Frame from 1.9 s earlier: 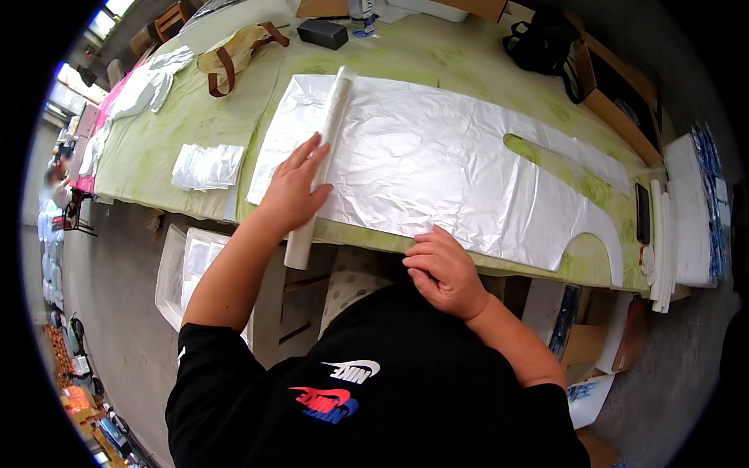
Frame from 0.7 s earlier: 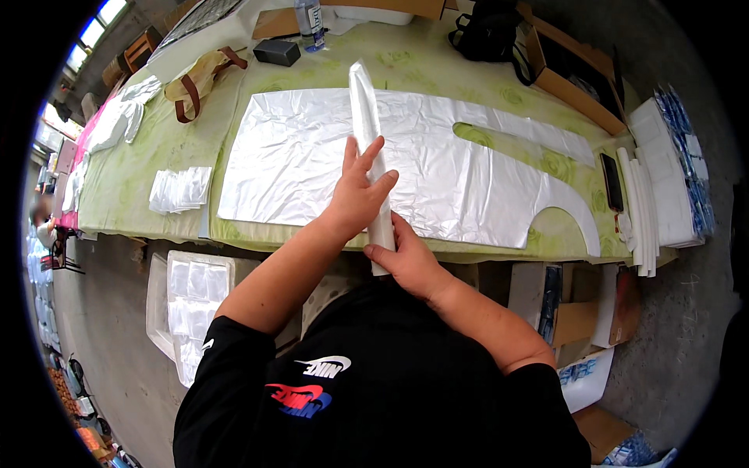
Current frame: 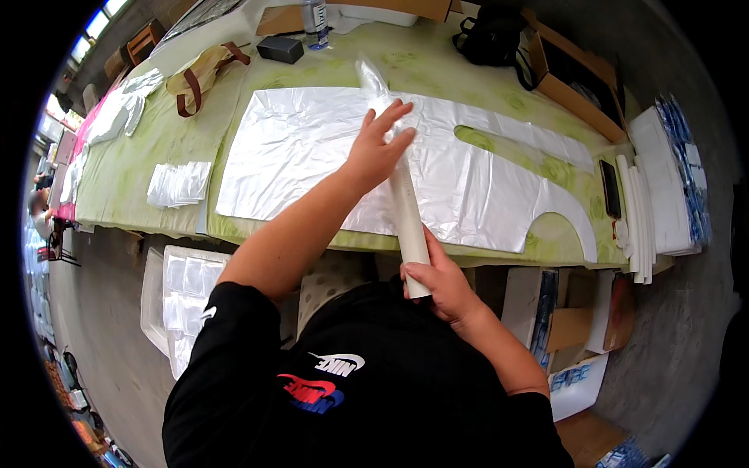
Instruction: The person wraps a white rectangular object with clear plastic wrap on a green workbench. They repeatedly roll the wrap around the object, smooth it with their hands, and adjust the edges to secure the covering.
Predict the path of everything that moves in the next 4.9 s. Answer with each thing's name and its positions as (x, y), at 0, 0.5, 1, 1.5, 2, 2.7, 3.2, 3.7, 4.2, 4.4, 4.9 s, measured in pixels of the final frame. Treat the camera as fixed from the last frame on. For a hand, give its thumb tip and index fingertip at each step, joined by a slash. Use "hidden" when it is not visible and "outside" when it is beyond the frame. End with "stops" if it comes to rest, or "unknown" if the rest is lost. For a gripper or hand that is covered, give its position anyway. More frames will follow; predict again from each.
white plastic pipe: (400, 187) (383, 187) (374, 195) (379, 194) (432, 253) (428, 150) (458, 154) stops
white disposable plastic apron: (389, 135) (363, 132) (344, 129) (347, 129) (335, 130) (366, 196) (378, 224) (393, 195) (387, 194) (386, 192) (391, 224)
left hand: (411, 136)/(408, 107) (367, 129)/(338, 114) (330, 129)/(332, 123) (367, 127)/(324, 122) (342, 124)/(317, 106) (369, 246)/(380, 243) (356, 241)/(390, 248) (372, 211)/(375, 187) (385, 211)/(381, 168) (401, 219)/(393, 168) (366, 233)/(394, 202)
right hand: (408, 268)/(412, 227) (409, 282)/(406, 233) (418, 287)/(401, 240) (404, 288)/(416, 227) (476, 339)/(479, 291) (478, 213)/(475, 175) (400, 235)/(387, 220) (400, 205)/(400, 205) (398, 192)/(409, 174) (397, 191)/(408, 174) (421, 237)/(417, 219)

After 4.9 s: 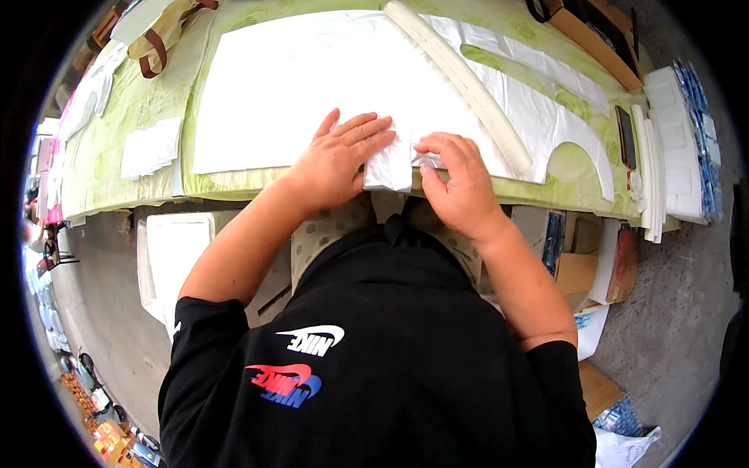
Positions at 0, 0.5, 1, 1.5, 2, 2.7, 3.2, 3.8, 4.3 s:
white plastic pipe: (465, 80) (465, 80) (465, 80) (465, 80) (465, 80) (465, 80) (465, 80) (459, 98) (448, 112)
white disposable plastic apron: (389, 158) (391, 125) (391, 121) (385, 121) (353, 191) (165, 144) (172, 150) hidden hidden
left hand: (360, 169)/(391, 132) (367, 126)/(363, 121) (381, 126)/(383, 81) (388, 178)/(385, 134) (351, 184)/(366, 179) (165, 144)/(155, 137) (188, 139)/(181, 121) (242, 104)/(246, 73) (383, 114)/(375, 76)
right hand: (424, 172)/(420, 151) (407, 126)/(416, 129) (404, 122)/(419, 118) (403, 117)/(399, 86) (384, 197)/(388, 152) (372, 199)/(364, 170) (431, 161)/(426, 132) (455, 183)/(478, 140) (507, 196)/(521, 172)

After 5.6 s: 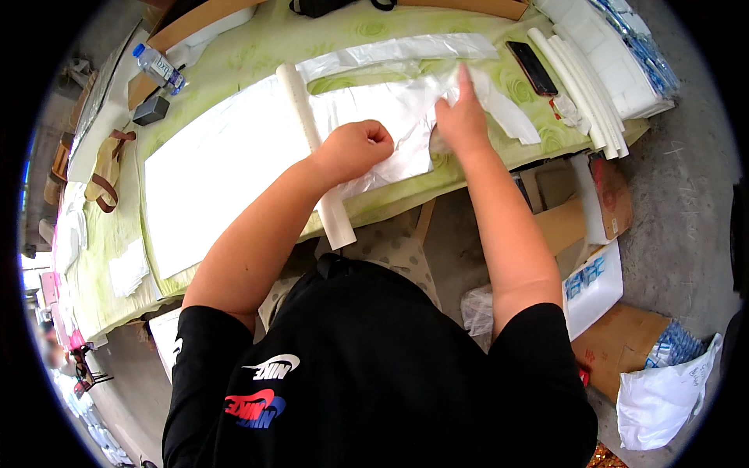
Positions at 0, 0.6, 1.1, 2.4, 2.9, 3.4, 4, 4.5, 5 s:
white plastic pipe: (312, 150) (312, 150) (312, 150) (264, 175) (263, 178) (265, 176) (231, 192) (207, 207) (223, 196)
white disposable plastic apron: (334, 131) (307, 125) (303, 149) (304, 148) (317, 148) (315, 146) (266, 157) (232, 177) (243, 164)
left hand: (392, 148)/(387, 144) (288, 65)/(295, 68) (193, 162)/(177, 152) (279, 183)/(272, 148) (275, 192)/(272, 154) (277, 186)/(272, 148) (223, 193)/(235, 184) (227, 223)/(224, 194) (232, 220)/(233, 186)
right hand: (437, 103)/(455, 72) (447, 103)/(460, 78) (456, 104)/(467, 83) (280, 156)/(271, 129) (459, 54)/(476, 41) (330, 119)/(333, 85) (252, 240)/(241, 233) (246, 276)/(236, 272) (258, 269)/(249, 263)

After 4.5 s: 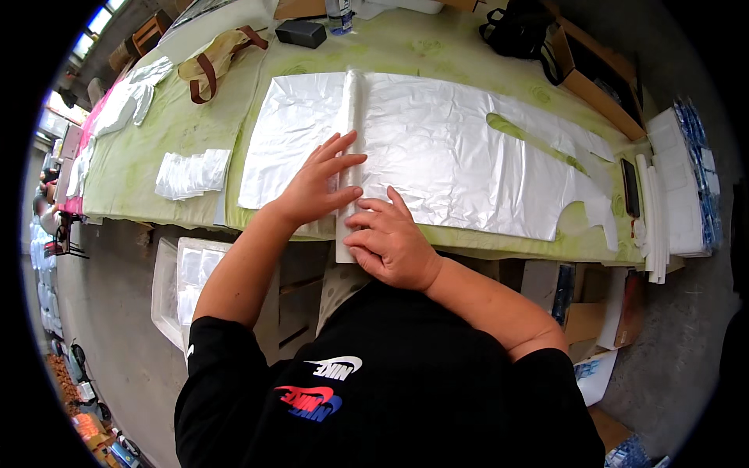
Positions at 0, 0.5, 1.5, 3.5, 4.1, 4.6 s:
white plastic pipe: (349, 165) (363, 163) (249, 149) (461, 132) (478, 158) (478, 158)
white disposable plastic apron: (350, 146) (370, 139) (256, 129) (393, 185) (397, 212) (402, 227)
left hand: (353, 190)/(364, 161) (357, 189)/(378, 160) (268, 141)/(247, 115) (398, 237)/(407, 231) (376, 227)/(405, 234) (368, 235)/(402, 233)
right hand: (358, 253)/(351, 244) (370, 251)/(366, 242) (393, 252)/(390, 245) (491, 196)/(503, 164) (420, 229)/(407, 215) (417, 223)/(409, 219)

